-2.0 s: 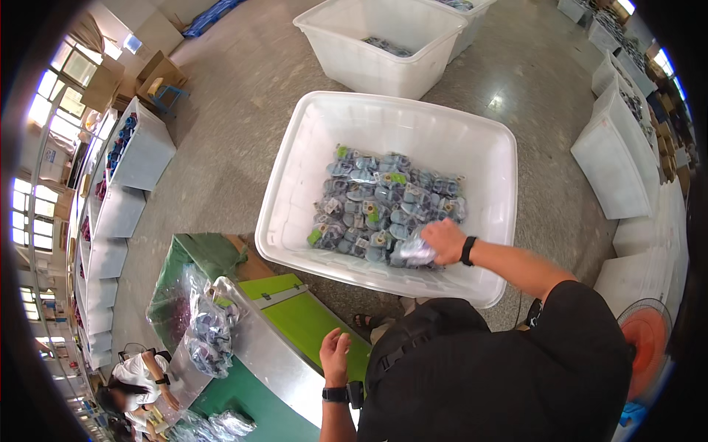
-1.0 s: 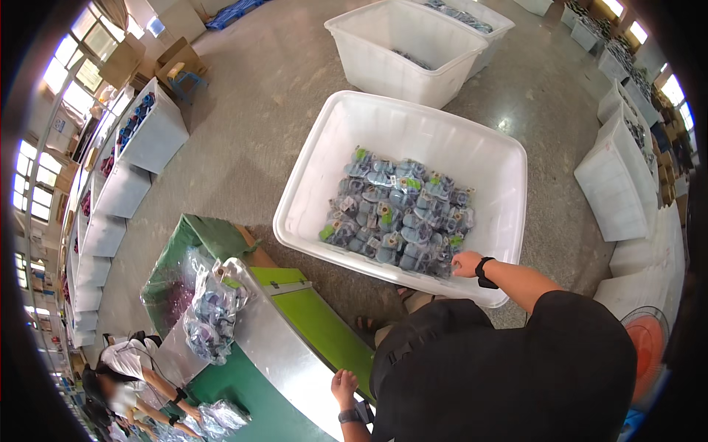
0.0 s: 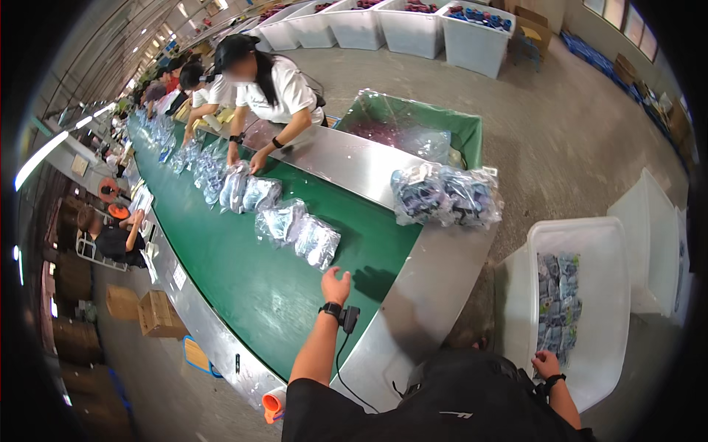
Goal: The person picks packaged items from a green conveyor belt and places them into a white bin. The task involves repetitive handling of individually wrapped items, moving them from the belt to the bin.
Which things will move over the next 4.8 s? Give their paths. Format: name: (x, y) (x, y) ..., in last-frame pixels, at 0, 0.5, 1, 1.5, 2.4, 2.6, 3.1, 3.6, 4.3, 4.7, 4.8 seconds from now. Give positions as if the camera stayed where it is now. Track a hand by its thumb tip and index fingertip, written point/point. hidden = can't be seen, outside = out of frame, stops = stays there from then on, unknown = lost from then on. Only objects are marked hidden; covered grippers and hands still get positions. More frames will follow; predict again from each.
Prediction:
bagged pair of light blue shoes: (317, 242) (322, 245) (357, 287) (381, 289) (541, 354) (571, 363) stops
bagged pair of light blue shoes: (281, 222) (281, 222) (281, 222) (281, 222) (281, 222) (281, 222) (281, 222) (281, 222) (314, 242) (329, 246) (335, 250)
left hand: (348, 273)/(338, 269) (349, 264)/(328, 251) (353, 294)/(365, 293) (370, 294)/(380, 293) (505, 345)/(501, 343) (486, 343)/(482, 340) (449, 349)/(444, 346) (401, 326)/(393, 322) (303, 252)/(287, 252) (327, 253)/(307, 254) (335, 260)/(317, 257)
right hand: (534, 361)/(537, 357) (534, 364)/(538, 358) (531, 356)/(535, 352) (517, 336)/(520, 324) (552, 375)/(562, 362) (579, 386)/(584, 377) (538, 387)/(545, 382) (534, 377)/(538, 372) (534, 373)/(539, 367) (530, 361)/(534, 355) (527, 359)/(532, 352)

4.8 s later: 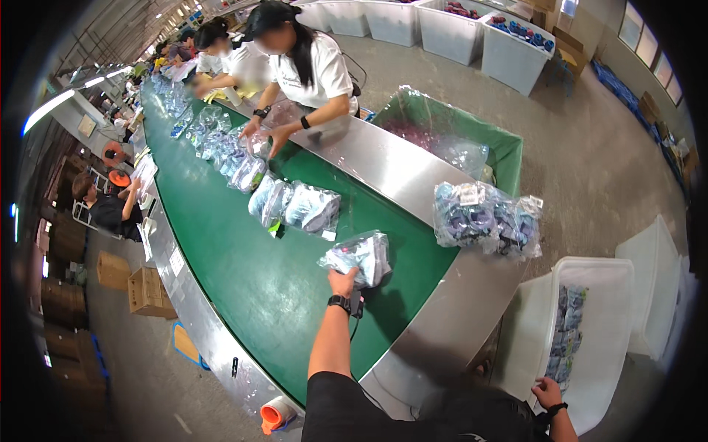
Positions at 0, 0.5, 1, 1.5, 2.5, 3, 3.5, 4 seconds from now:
bagged pair of light blue shoes: (358, 259) (425, 330) (465, 328) (543, 383) hidden hidden hidden hidden
bagged pair of light blue shoes: (312, 208) (312, 208) (312, 208) (312, 208) (312, 208) (312, 208) (312, 208) (350, 232)
left hand: (357, 269)/(336, 263) (390, 348)/(377, 335) (449, 334)/(433, 310) (519, 362)/(512, 350) (444, 379)/(439, 374) (429, 359)/(422, 352) (373, 280)/(364, 273) (372, 254)/(352, 238)
right hand: (534, 390)/(539, 383) (523, 398)/(528, 391) (524, 396)/(529, 389) (524, 406)/(544, 384) (529, 424)/(535, 417) (526, 410)/(531, 406) (535, 395)/(539, 389) (532, 414)/(537, 408)

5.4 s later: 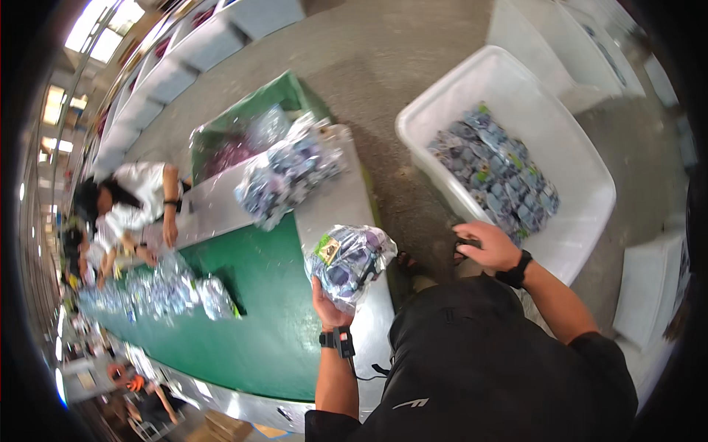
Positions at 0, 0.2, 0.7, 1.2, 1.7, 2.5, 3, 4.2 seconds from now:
bagged pair of light blue shoes: (350, 262) (411, 247) (490, 239) (539, 224) (533, 226) hidden hidden hidden
bagged pair of light blue shoes: (217, 297) (217, 297) (217, 297) (217, 297) (217, 297) (217, 297) (240, 292) (258, 282)
left hand: (314, 276)/(330, 258) (366, 253)/(385, 241) (474, 241)/(472, 247) (424, 272)/(420, 269) (382, 303)/(379, 302) (292, 304)/(285, 305) (248, 293)/(239, 297) (272, 282)/(277, 279)
right hand: (465, 251)/(461, 231) (454, 272)/(449, 237) (501, 263)/(500, 234) (537, 257)/(540, 237) (527, 267)/(531, 259) (514, 245)/(516, 236) (509, 259)/(510, 249) (511, 263)/(512, 255)

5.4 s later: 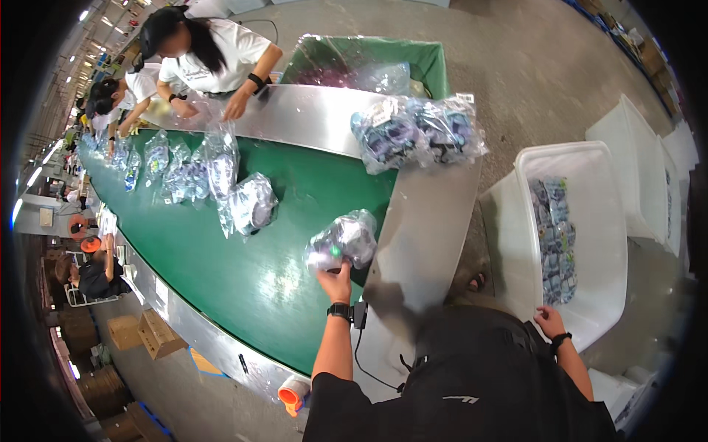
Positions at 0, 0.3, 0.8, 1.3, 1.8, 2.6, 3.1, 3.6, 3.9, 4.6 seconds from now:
bagged pair of light blue shoes: (342, 242) (352, 280) (362, 271) (436, 259) (515, 267) (535, 265) (566, 290) (554, 285) (557, 280) (584, 278)
left hand: (344, 258)/(330, 254) (351, 292)/(332, 282) (346, 293)/(339, 283) (395, 291)/(389, 255) (451, 298)/(447, 251) (464, 292)/(464, 247) (494, 272)/(497, 252) (480, 252)/(486, 254) (482, 243)/(484, 246) (468, 244)/(461, 242)
right hand: (536, 322)/(539, 315) (535, 303)/(537, 296) (533, 308)/(535, 301) (532, 288)/(534, 276) (537, 285)/(536, 268) (551, 269)/(549, 253) (557, 258)/(541, 251) (564, 267)/(548, 258) (575, 265)/(559, 256) (578, 254)/(569, 250)

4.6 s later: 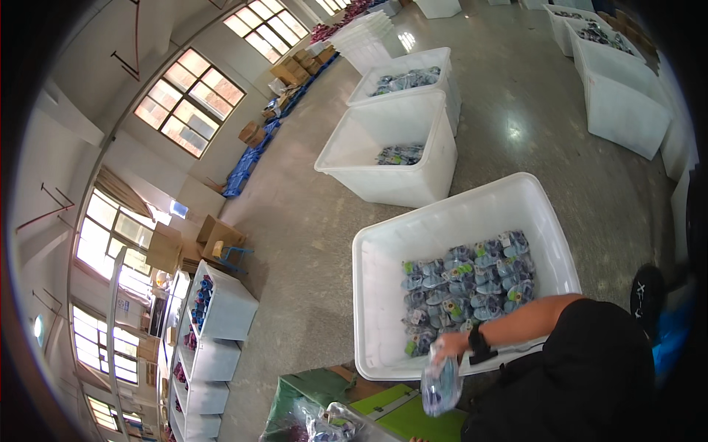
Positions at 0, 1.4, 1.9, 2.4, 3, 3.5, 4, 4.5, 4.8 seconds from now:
bagged pair of light blue shoes: outside outside outside outside outside outside (420, 437) (437, 415) (469, 385)
left hand: (410, 441)/(416, 435) outside outside outside outside outside outside (426, 430)/(412, 427) (441, 407)/(447, 396)
right hand: (432, 358)/(433, 357) (515, 319)/(518, 318) (479, 348)/(477, 344) (489, 340)/(489, 336) (480, 354)/(479, 350) (457, 395)/(454, 389) (422, 428)/(415, 422) (452, 430)/(428, 423) (470, 401)/(449, 398)

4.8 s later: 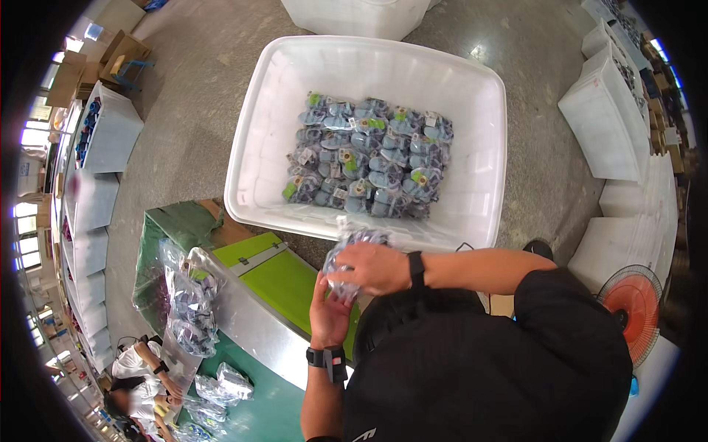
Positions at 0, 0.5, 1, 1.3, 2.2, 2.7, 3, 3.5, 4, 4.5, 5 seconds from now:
bagged pair of light blue shoes: (354, 260) (421, 198) (417, 215) (417, 215) (417, 215) (417, 215) (417, 215) (417, 215) (417, 215) (417, 215) hidden
bagged pair of light blue shoes: (233, 381) (233, 381) (233, 381) (233, 381) (251, 354) (270, 353) (283, 345) (278, 326) (296, 322) (317, 304) (354, 276)
left hand: (322, 283)/(329, 268) (315, 315)/(312, 307) (313, 343)/(313, 339) (312, 351)/(311, 347) (246, 367)/(242, 379) (284, 368)/(277, 377) (296, 366)/(287, 372) (275, 356)/(265, 346) (286, 355)/(267, 323) (319, 341)/(273, 315) (341, 314)/(296, 281)
right hand: (360, 285)/(335, 274) (441, 224)/(424, 214) (438, 224)/(437, 211) (430, 227)/(429, 212) (420, 222)/(416, 214) (401, 229)/(397, 221) (395, 231)/(392, 223) (357, 265)/(352, 252) (296, 315)/(289, 305) (320, 302)/(310, 265) (376, 238)/(358, 229)

